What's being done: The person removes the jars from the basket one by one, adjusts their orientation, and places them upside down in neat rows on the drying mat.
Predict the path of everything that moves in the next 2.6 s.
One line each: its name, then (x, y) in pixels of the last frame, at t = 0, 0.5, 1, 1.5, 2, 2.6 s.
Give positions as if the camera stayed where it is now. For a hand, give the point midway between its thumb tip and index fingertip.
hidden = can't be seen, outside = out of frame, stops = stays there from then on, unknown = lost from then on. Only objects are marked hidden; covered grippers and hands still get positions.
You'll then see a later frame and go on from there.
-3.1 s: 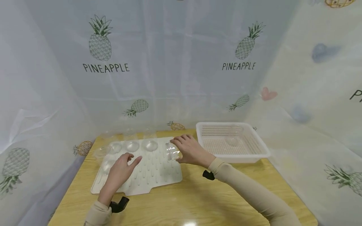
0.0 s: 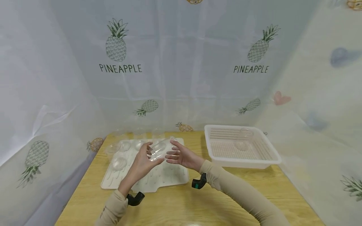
clear plastic jar: (160, 149) (153, 150) (141, 151) (138, 150) stops
left hand: (157, 152) (139, 165) (122, 186) (120, 192) stops
right hand: (172, 146) (159, 141) (143, 141) (137, 143) stops

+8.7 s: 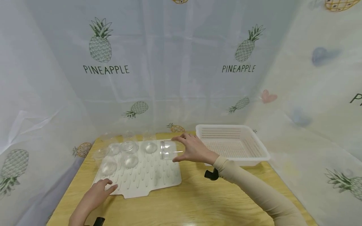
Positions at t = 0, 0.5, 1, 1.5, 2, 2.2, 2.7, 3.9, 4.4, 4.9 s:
clear plastic jar: (171, 150) (168, 153) (167, 157) (165, 158) (159, 150) (158, 149) (158, 150) (156, 143) (150, 149) (148, 151)
left hand: (114, 188) (147, 154) (165, 160) (163, 161) (154, 154) (154, 153) (153, 154) (129, 173) (107, 198) (105, 201)
right hand: (172, 152) (169, 154) (167, 158) (165, 160) (175, 136) (173, 140) (165, 146) (157, 138) (150, 142) (147, 146)

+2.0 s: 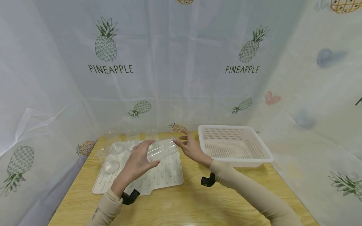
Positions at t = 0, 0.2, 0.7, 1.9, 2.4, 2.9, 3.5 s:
clear plastic jar: (162, 149) (161, 149) (161, 150) (159, 143) (153, 148) (151, 151) (150, 152)
left hand: (157, 153) (157, 152) (156, 153) (132, 172) (109, 196) (108, 199) (108, 199)
right hand: (178, 136) (176, 139) (168, 145) (160, 138) (153, 141) (150, 146) (149, 147)

